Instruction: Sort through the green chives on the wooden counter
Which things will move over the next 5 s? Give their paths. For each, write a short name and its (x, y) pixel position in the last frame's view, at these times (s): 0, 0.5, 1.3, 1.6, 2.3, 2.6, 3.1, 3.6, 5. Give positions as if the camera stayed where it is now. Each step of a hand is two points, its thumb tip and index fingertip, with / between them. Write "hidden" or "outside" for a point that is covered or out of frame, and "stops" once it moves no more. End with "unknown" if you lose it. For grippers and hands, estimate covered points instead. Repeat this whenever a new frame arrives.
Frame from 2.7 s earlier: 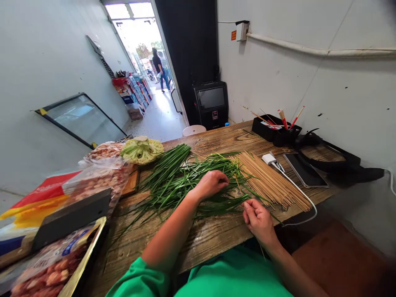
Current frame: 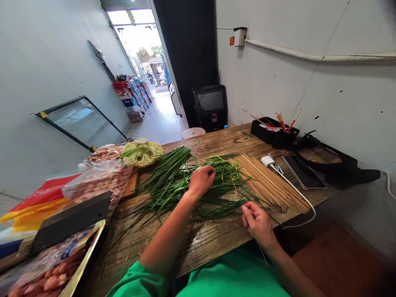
left hand: (215, 174)/(217, 174) (212, 172)/(213, 171) (222, 171)/(225, 172) (226, 176)/(230, 175) (225, 178)/(231, 175) (224, 179)/(230, 176) (225, 178)/(231, 173) (228, 176)/(232, 176) (217, 183)/(220, 184)

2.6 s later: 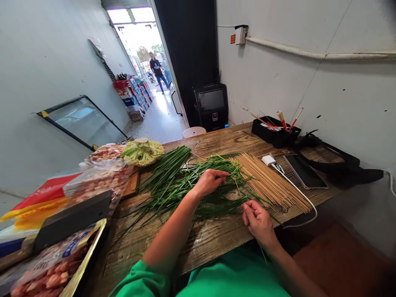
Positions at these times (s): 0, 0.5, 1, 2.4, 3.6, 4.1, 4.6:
bunch of green chives on a bamboo skewer: (233, 205) (233, 204) (233, 205) (234, 204) (244, 208) (231, 201) (232, 201)
left hand: (225, 179)/(231, 176) (226, 178)/(231, 173) (229, 176)/(233, 176) (218, 182)/(221, 184) (223, 173)/(227, 171) (226, 174)/(228, 173) (227, 174)/(233, 172)
right hand: (244, 204)/(243, 211) (244, 204)/(243, 211) (243, 205)/(243, 213) (244, 205)/(243, 210) (265, 203)/(264, 209) (243, 199)/(241, 203) (242, 200)/(240, 205)

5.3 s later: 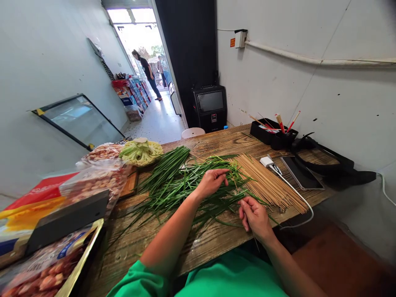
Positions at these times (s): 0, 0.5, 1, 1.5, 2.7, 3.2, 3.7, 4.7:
left hand: (226, 175)/(232, 170) (228, 185)/(237, 181) (210, 175)/(209, 175) (220, 176)/(222, 175) (224, 171)/(227, 169) (227, 175)/(231, 174) (226, 175)/(231, 172) (226, 186)/(230, 186)

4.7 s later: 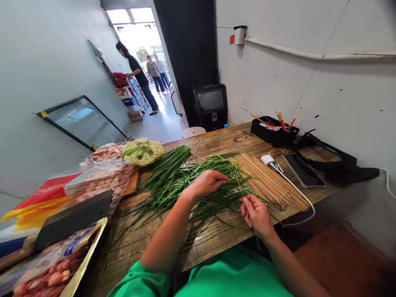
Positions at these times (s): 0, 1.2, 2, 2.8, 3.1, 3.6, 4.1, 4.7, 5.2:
left hand: (226, 184)/(230, 184) (227, 173)/(229, 172) (234, 189)/(240, 190) (228, 172)/(228, 172) (227, 166)/(228, 167) (229, 169)/(231, 170) (232, 171)/(234, 171) stops

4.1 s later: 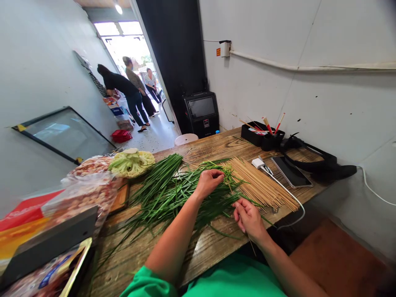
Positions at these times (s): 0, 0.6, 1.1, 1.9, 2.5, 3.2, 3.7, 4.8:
left hand: (224, 177)/(226, 177) (225, 176)/(226, 177) (224, 176)/(226, 177) (217, 178)/(217, 178) (221, 175)/(221, 176) (226, 175)/(231, 171) (226, 176)/(229, 182) (218, 184)/(226, 183)

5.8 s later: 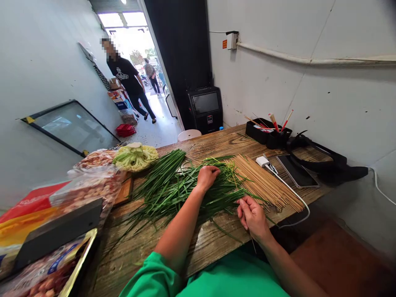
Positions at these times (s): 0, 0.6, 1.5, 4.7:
left hand: (220, 171)/(221, 172) (226, 174)/(229, 172) (231, 173)/(230, 173) unknown

